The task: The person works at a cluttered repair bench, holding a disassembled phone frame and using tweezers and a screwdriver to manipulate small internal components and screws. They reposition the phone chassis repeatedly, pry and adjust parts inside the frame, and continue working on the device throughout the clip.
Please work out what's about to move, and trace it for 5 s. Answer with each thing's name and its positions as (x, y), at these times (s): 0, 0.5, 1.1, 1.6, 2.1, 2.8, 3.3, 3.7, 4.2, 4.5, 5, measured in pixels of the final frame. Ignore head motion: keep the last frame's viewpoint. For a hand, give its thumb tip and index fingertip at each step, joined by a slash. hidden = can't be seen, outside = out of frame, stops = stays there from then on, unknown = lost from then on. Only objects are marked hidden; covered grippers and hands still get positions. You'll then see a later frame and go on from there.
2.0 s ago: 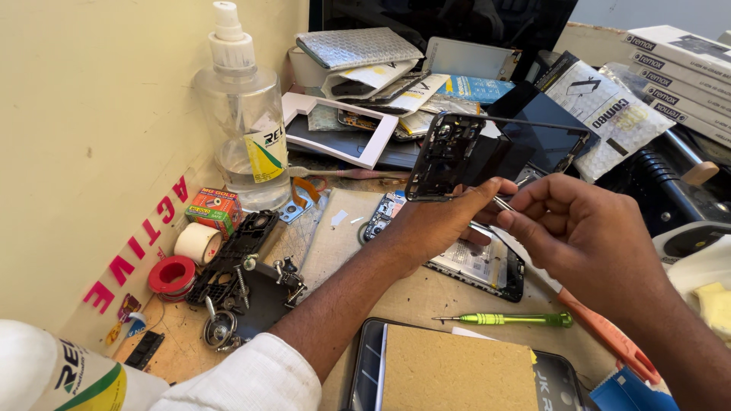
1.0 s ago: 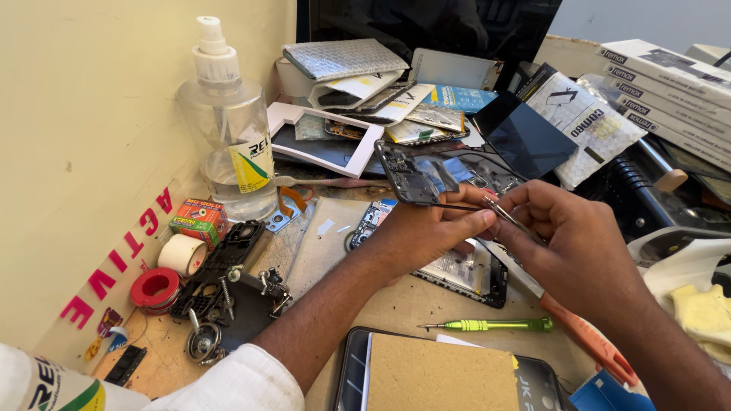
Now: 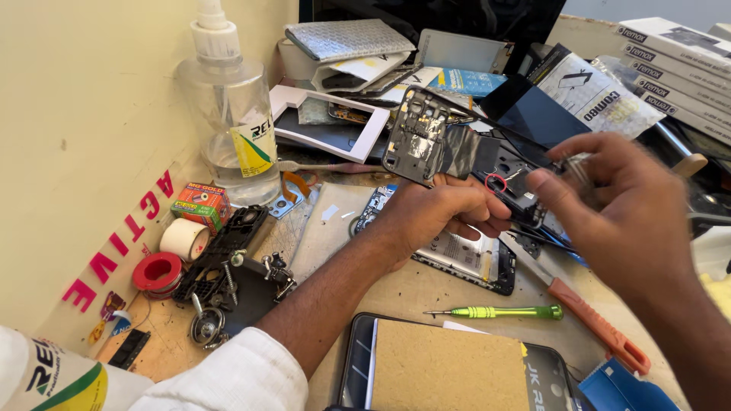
black phone mid-frame: (474, 158) (482, 173) (512, 192) (524, 235) stops
metal tweezers: (577, 180) (593, 183) (587, 195) (558, 193) (564, 196) (560, 194) (566, 195) (566, 198) (595, 203) (592, 202) (588, 197)
left hand: (480, 207)/(503, 216) (464, 205)/(482, 205) (467, 147)/(416, 89) (534, 182)/(512, 180) (537, 185)/(525, 184) (528, 183)/(516, 183) (545, 189)/(535, 181) (543, 193)/(536, 183) (539, 199)/(529, 199) (543, 185)/(533, 189) (543, 204)/(534, 189)
right hand: (544, 189)/(558, 168) (553, 192)/(547, 192) (562, 207)/(573, 210) (550, 206)/(557, 192) (560, 201)/(567, 184) (559, 203)/(567, 188) (560, 201)/(567, 192) (558, 207)/(565, 196) (553, 213)/(564, 196) (564, 219)/(558, 192) (568, 212)/(563, 186)

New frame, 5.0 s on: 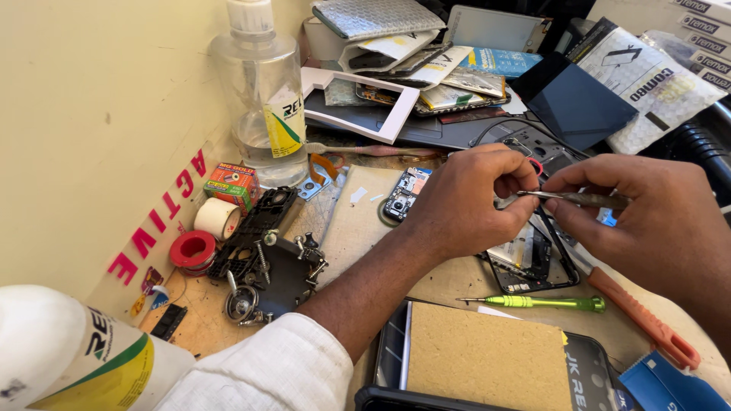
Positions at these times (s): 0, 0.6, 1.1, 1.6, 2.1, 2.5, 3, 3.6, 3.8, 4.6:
metal tweezers: (574, 198) (574, 200) (581, 202) (587, 199) (602, 198) (605, 191) (574, 172) (572, 171) (566, 172) (576, 164)
left hand: (533, 203)/(527, 190) (529, 194)/(517, 186) (530, 186)/(517, 185) (532, 186)/(527, 177) (543, 168)/(531, 173) (532, 163)/(527, 172) (542, 161)/(537, 172) (552, 175)/(546, 181) (556, 180)/(546, 182) (544, 157)/(536, 129)
right hand: (557, 210)/(555, 187) (553, 209)/(559, 186) (557, 209)/(567, 191) (568, 208)/(575, 187) (573, 206)/(585, 184) (573, 200)/(592, 185) (588, 186)/(583, 181) (585, 180)/(568, 178) (580, 191)/(572, 177) (590, 186)/(587, 169)

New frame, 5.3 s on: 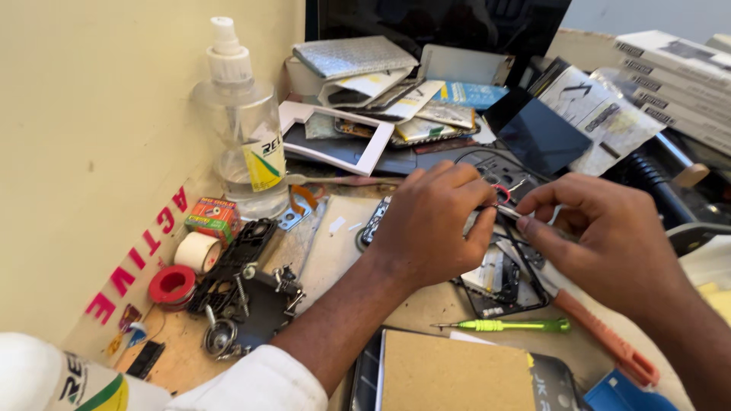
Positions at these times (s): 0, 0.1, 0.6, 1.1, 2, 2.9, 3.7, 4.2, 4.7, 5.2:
metal tweezers: (516, 216) (513, 214) (533, 232) (542, 243) (543, 241) (544, 239) (542, 230) (542, 232) (543, 233) (552, 238)
left hand: (489, 212)/(488, 205) (488, 215)/(489, 201) (487, 222)/(484, 218) (491, 245)/(475, 235) (483, 245)/(472, 238) (485, 237)/(485, 227) (484, 221)/(477, 217) (481, 227)/(480, 218) (482, 228)/(480, 222) (486, 233)/(481, 226)
right hand: (523, 226)/(530, 215) (527, 228)/(531, 215) (515, 237)/(524, 223) (516, 249)/(520, 234) (515, 256)/(513, 238) (516, 242)/(522, 229) (520, 237)/(526, 221) (517, 239)/(525, 226) stops

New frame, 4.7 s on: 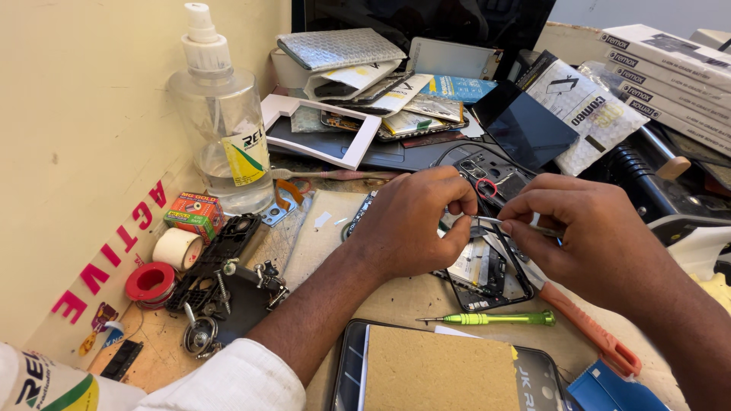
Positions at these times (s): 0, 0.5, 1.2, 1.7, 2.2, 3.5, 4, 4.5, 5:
metal tweezers: (525, 226) (535, 232) (529, 233) (529, 235) (529, 238) hidden hidden hidden (496, 218)
left hand: (466, 222)/(463, 216) (469, 227)/(465, 220) (471, 234)/(469, 228) (470, 235)/(466, 231) (468, 246)/(459, 242) (466, 238)/(458, 236) unknown
right hand: (498, 232)/(504, 216) (499, 235)/(506, 221) (504, 246)/(505, 231) (505, 244)/(506, 232) (500, 249)/(502, 237) (509, 244)/(504, 236) unknown

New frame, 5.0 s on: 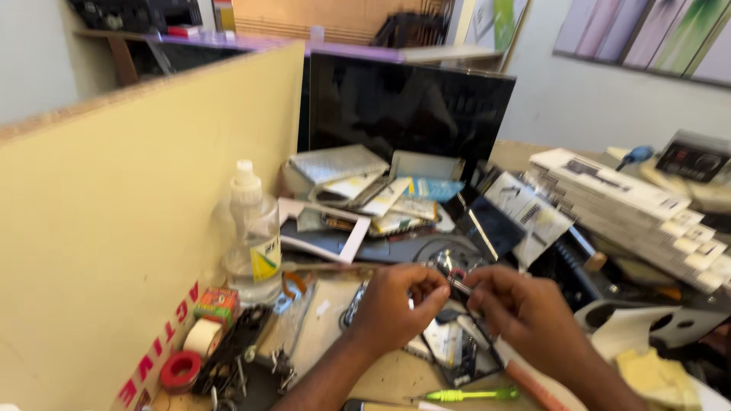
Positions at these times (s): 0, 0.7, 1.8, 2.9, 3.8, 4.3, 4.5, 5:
metal tweezers: (464, 288) (469, 290) (478, 292) (493, 313) (497, 315) (498, 305) stops
left hand: (446, 293)/(441, 289) (464, 300)/(456, 296) (457, 286)/(456, 286) (461, 304)/(457, 298) (458, 305)/(455, 310) (458, 297)/(455, 307) (456, 296)/(453, 306) (445, 275)/(440, 297)
right hand: (480, 302)/(468, 284) (486, 296)/(474, 286) (484, 306)/(484, 294) (474, 321)/(479, 311) (472, 327)/(477, 310) (475, 318)/(490, 299) (475, 313)/(491, 298) (475, 315)/(483, 307)

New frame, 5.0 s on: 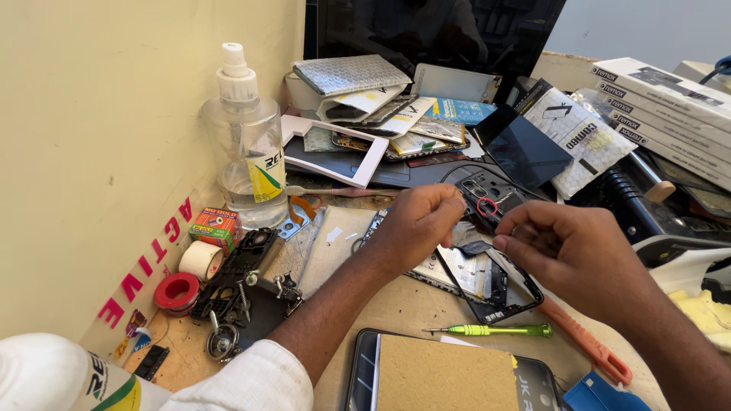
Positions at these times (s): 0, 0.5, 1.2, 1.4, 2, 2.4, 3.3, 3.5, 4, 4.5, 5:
black phone mid-frame: (474, 260) (474, 260) (473, 261) (473, 261) (472, 257) (471, 258) (470, 261) (470, 261) (472, 260) (481, 235) (477, 242)
metal tweezers: (528, 234) (518, 249) (525, 247) (525, 247) (530, 250) (531, 243) (492, 258) (551, 212) (532, 244) (557, 225) (517, 254)
left hand: (463, 202)/(455, 228) (480, 219)/(470, 231) (478, 231)/(482, 223) (477, 228)/(483, 222) (475, 199)/(447, 225) (471, 211)/(458, 213) (466, 208)/(475, 205) (466, 207)/(473, 207) (445, 177)/(449, 182) (417, 162)/(416, 163) (446, 185)/(455, 164)
right hand: (495, 248)/(504, 240) (487, 259)/(499, 246) (490, 252)/(491, 221) (490, 251)/(493, 224) (501, 262)/(512, 260) (505, 267)/(515, 248) (480, 272)/(484, 260) (531, 219)/(527, 196) (506, 262)/(519, 259) (520, 229)/(530, 227) (505, 263)/(476, 228)

